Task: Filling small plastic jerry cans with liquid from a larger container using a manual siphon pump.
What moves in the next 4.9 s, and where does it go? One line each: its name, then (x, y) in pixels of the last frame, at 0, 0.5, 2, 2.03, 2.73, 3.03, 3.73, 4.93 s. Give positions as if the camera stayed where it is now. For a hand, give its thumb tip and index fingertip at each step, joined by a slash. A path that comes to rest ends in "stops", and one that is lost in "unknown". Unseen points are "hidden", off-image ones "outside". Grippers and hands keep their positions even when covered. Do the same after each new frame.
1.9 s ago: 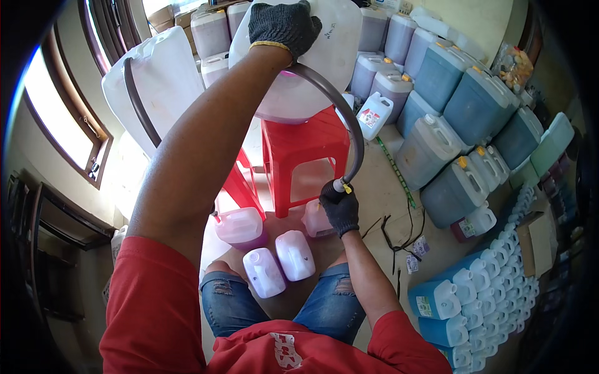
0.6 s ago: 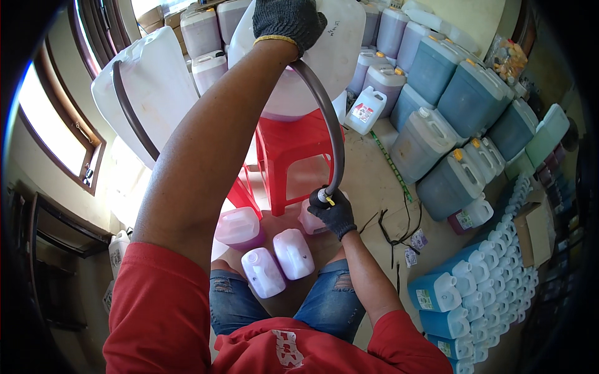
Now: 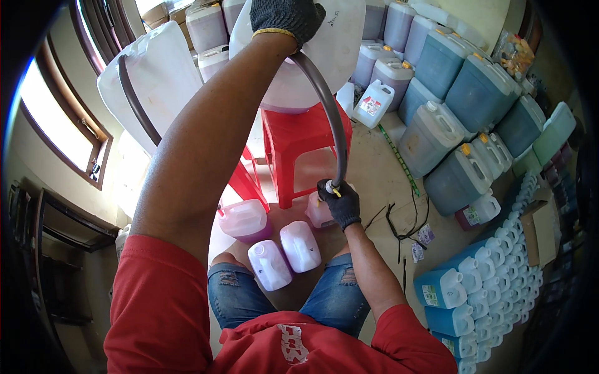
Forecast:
manual siphon pump with gray hose: (338, 128) (339, 129) (346, 125) (346, 125) (350, 124) (345, 124) (350, 122) (343, 119)
left hand: (318, 6)/(305, 5) (317, 4)/(305, 5) (323, 3)/(311, 5) (324, 3)/(311, 5) (333, 3)/(322, 5) (330, 4)/(319, 5) (325, 3)/(314, 5) (318, 16)/outside
right hand: (323, 190)/(326, 185) (320, 198)/(327, 186) (325, 198)/(329, 188) (326, 201)/(329, 190) (332, 198)/(334, 193) (336, 201)/(336, 193) (334, 205)/(336, 190) (324, 188)/(329, 183)

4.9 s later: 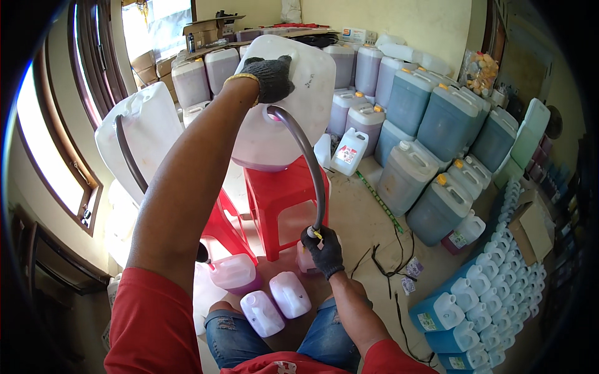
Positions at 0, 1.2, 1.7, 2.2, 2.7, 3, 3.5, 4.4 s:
large translucent white jerry can: (284, 103) (291, 102) (294, 102) (295, 102) (296, 105) (296, 102) (295, 104) (292, 105)
manual siphon pump with gray hose: (317, 173) (321, 171) (322, 174) (321, 179) (323, 178) (328, 172) (326, 175) (362, 168)
left hand: (287, 82)/(284, 61) (291, 85)/(300, 66) (293, 85)/(303, 66) (295, 88)/(302, 68) (297, 92)/(305, 69) (298, 88)/(307, 69) (296, 84)/(306, 65) (293, 83)/(301, 61)
right hand: (305, 238)/(309, 233) (308, 235)/(314, 230) (308, 242)/(313, 236) (307, 246)/(313, 239) (307, 246)/(312, 238) (309, 234)/(311, 231) (331, 250)/(328, 246) (329, 242)/(344, 228)

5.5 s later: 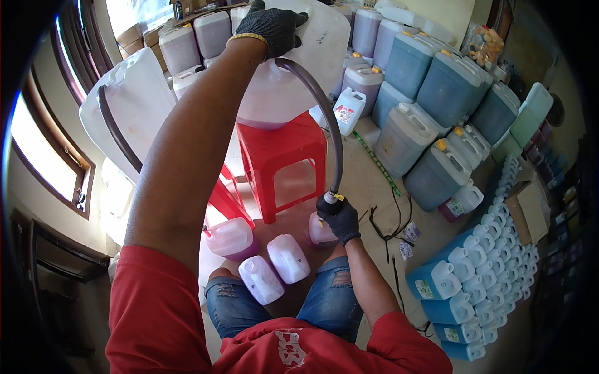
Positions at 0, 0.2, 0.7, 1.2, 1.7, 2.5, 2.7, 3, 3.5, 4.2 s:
manual siphon pump with gray hose: (335, 133) (337, 132) (329, 135) (333, 134) (336, 134) (333, 138) (336, 136) (347, 129) (338, 129) (340, 130)
left hand: (294, 36)/(304, 17) (294, 34)/(303, 15) (290, 36)/(298, 14) (290, 37)/(298, 14) (292, 37)/(302, 16) (291, 37)/(301, 15) (293, 37)/(303, 16) (292, 38)/(302, 16) (290, 36)/(299, 15) (283, 36)/(290, 14)
right hand: (320, 210)/(330, 198) (318, 215)/(329, 198) (321, 203)/(328, 206) (322, 211)/(331, 201) (319, 217)/(330, 200) (317, 211)/(333, 201) (314, 206)/(343, 201) (320, 201)/(346, 198) (326, 201)/(334, 201) (320, 212)/(335, 194)

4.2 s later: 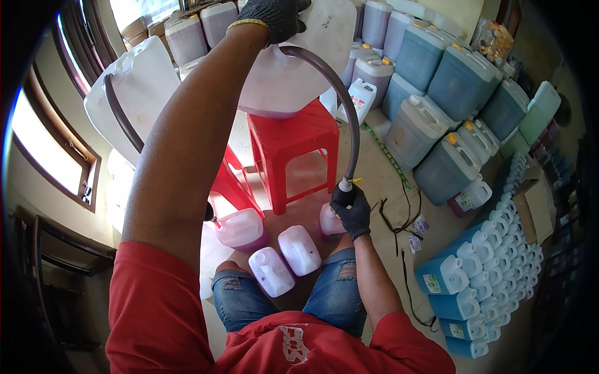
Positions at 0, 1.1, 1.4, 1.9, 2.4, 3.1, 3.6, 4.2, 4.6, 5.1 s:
left hand: (298, 24)/(305, 3) (302, 25)/(311, 3) (303, 25)/(311, 3) (303, 25)/(312, 3) (303, 26)/(313, 4) (307, 27)/(317, 6) (304, 26)/(316, 10) unknown

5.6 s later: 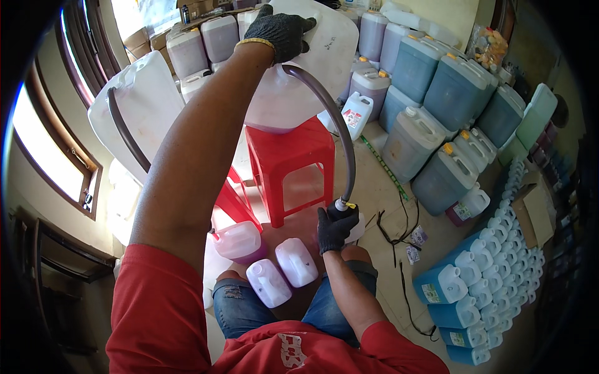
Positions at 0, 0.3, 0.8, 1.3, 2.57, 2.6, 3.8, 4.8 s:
left hand: (302, 42)/(312, 22) (299, 42)/(309, 21) (298, 42)/(307, 21) (301, 42)/(311, 20) (302, 44)/(313, 23) (302, 44)/(314, 23) (312, 54)/(324, 33) (308, 52)/(318, 31)
right hand: (320, 211)/(352, 203) (328, 204)/(353, 198) (332, 204)/(339, 208) (328, 218)/(340, 202) (328, 217)/(339, 202) (328, 217)/(340, 202) (331, 215)/(341, 208) (334, 207)/(339, 210)

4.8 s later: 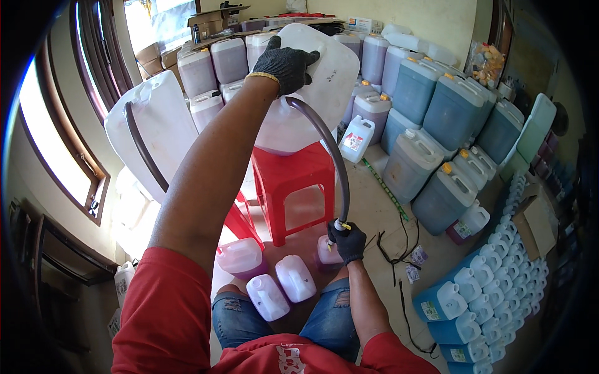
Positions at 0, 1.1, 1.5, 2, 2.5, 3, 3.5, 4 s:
right hand: (331, 225)/(336, 229) (328, 224)/(343, 218) (330, 221)/(336, 219) (325, 234)/(332, 223) (325, 237)/(332, 225) (326, 227)/(334, 225) (329, 240)/(336, 223) (328, 239)/(335, 226)

